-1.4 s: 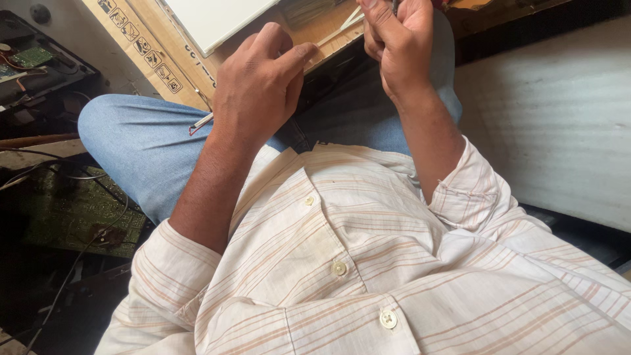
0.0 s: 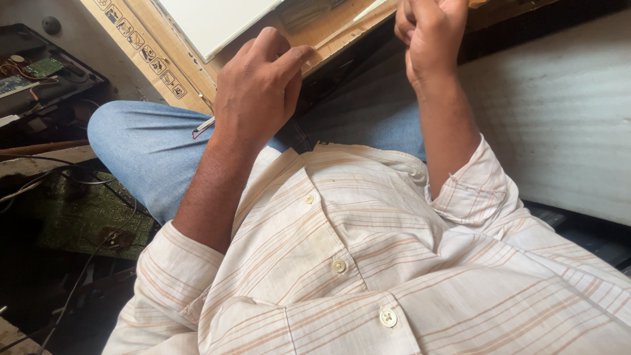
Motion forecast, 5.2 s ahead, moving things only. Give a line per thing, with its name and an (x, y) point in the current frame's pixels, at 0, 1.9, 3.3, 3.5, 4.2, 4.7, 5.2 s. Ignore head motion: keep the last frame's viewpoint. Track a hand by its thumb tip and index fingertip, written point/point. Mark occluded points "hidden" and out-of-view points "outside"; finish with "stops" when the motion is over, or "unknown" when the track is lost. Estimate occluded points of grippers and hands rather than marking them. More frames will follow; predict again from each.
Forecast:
thin white LED strip with wires: (321, 45) (320, 46) (317, 45) (310, 41) (341, 48) stops
whitish adhesive tape strip: (371, 10) hidden hidden hidden (322, 84) (93, 167) hidden
left hand: (299, 61)/(308, 51) (290, 64)/(300, 56) (271, 74)/(286, 67) (278, 73)/(290, 60) (306, 130)/(313, 118) (139, 137)/(138, 136) unknown

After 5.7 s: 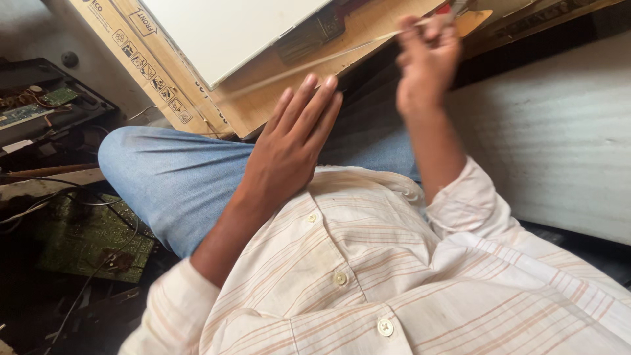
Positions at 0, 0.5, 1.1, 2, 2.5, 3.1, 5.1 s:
thin white LED strip with wires: (296, 71) (225, 121) (214, 122) (205, 130) (208, 131) (208, 129) (208, 123)
metal double-ended scraper tool: (457, 7) (440, 40) (393, 32) (360, 53) (382, 46) (360, 60) (335, 63)
left hand: (317, 131)/(336, 91) (305, 117)/(317, 75) (304, 113)/(307, 74) (312, 111)/(315, 77) (314, 115)/(316, 80) (312, 113)/(316, 82) (312, 106)/(313, 77)
right hand: (407, 11)/(432, 27) (456, 10)/(435, 26) (400, 23)/(396, 25) (366, 39)/(369, 39) (366, 45)/(368, 46) (366, 48)/(368, 54) (339, 53)/(342, 54)

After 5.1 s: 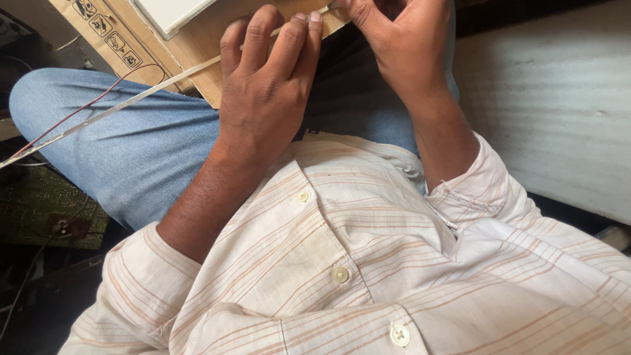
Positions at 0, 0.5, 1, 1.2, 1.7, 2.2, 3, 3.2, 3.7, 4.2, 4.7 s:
thin white LED strip with wires: (168, 83) (167, 80) (173, 77) (173, 77) (167, 79) (166, 81) (164, 81) (163, 81) (155, 86) (166, 81) (163, 85)
metal double-ended scraper tool: (336, 4) outside outside outside outside outside outside outside outside outside outside
left hand: (302, 59)/(305, 20) (299, 58)/(306, 12) (298, 60)/(305, 15) (298, 59)/(306, 14) (297, 57)/(301, 19) (300, 58)/(304, 19) (296, 57)/(304, 20) (295, 56)/(303, 20) (298, 57)/(303, 16) (299, 61)/(308, 14) (271, 91)/(268, 41)

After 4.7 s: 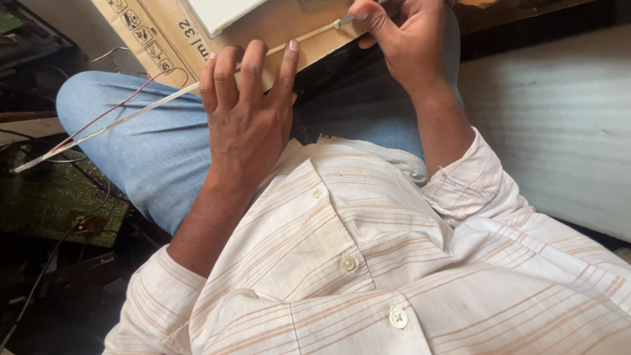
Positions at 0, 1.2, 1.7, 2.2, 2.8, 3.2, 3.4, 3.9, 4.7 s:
thin white LED strip with wires: (191, 88) (184, 98) (185, 94) (185, 92) (187, 89) (185, 89) (187, 84) (187, 87) (194, 81)
metal double-ended scraper tool: (382, 2) (351, 21) (344, 24) (341, 23) (336, 23) (323, 27) (326, 24) outside (417, 20)
left hand: (287, 98)/(287, 52) (279, 88)/(290, 50) (278, 91)/(290, 50) (278, 91)/(290, 50) (277, 91)/(289, 48) (275, 89)/(288, 45) (276, 91)/(287, 43) (284, 76)/(282, 35) (286, 78)/(284, 65)
right hand: (357, 4)/(357, 8) (361, 6)/(361, 12) (355, 12)/(357, 14) (352, 11)/(352, 13) (347, 13)/(347, 15) (338, 22)/(339, 18) (340, 15)/(343, 14) (362, 5)/(362, 3) (360, 24)/(353, 20)

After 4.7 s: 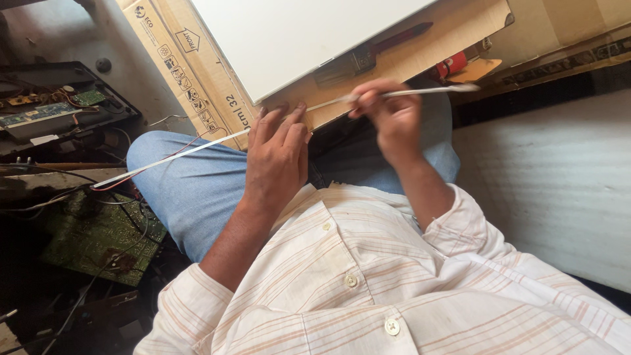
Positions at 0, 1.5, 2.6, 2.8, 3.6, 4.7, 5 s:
thin white LED strip with wires: (233, 136) (234, 129) (225, 142) (223, 144) (220, 144) (228, 147) (226, 149)
metal double-ended scraper tool: (412, 92) (386, 121) (426, 73) (430, 73) (437, 76) (435, 71) (430, 73)
left hand: (305, 135)/(305, 124) (330, 141)/(336, 104) (323, 140)/(333, 109) (326, 141)/(334, 111) (332, 144)/(337, 113) stops
right hand: (366, 95)/(360, 92) (354, 97)/(355, 86) (379, 83)/(385, 90) (382, 83)/(388, 90) (381, 90)/(391, 94) (384, 84)/(392, 88) (380, 85)/(389, 89)

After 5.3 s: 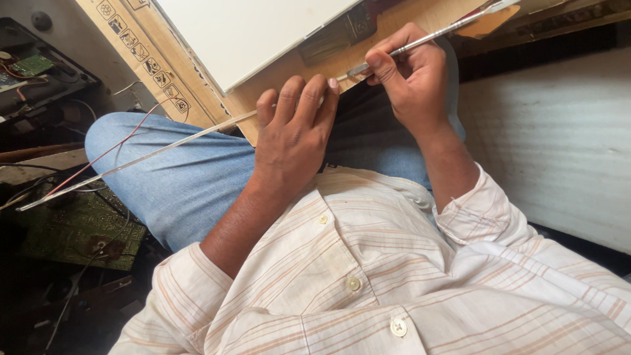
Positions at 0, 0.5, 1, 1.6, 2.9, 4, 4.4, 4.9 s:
thin white LED strip with wires: (199, 134) (200, 133) (196, 135) (197, 135) (196, 138) (203, 133) (220, 141) (215, 143)
metal double-ended scraper tool: (434, 35) (434, 31) (426, 37) (428, 34) (401, 38) (404, 31) (399, 34) (405, 33)
left hand: (325, 116)/(329, 79) (325, 113)/(331, 79) (324, 113)/(329, 80) (326, 110)/(331, 77) (319, 109)/(329, 79) (310, 96)/(319, 74) (310, 106)/(320, 74) (315, 103)/(325, 74)
right hand: (370, 54)/(380, 57) (381, 47)/(390, 52) (371, 53)/(378, 55) (378, 46)/(387, 52) (354, 55)/(360, 57) (365, 44)/(366, 47) (352, 51)/(356, 53) (386, 29)/(376, 36)

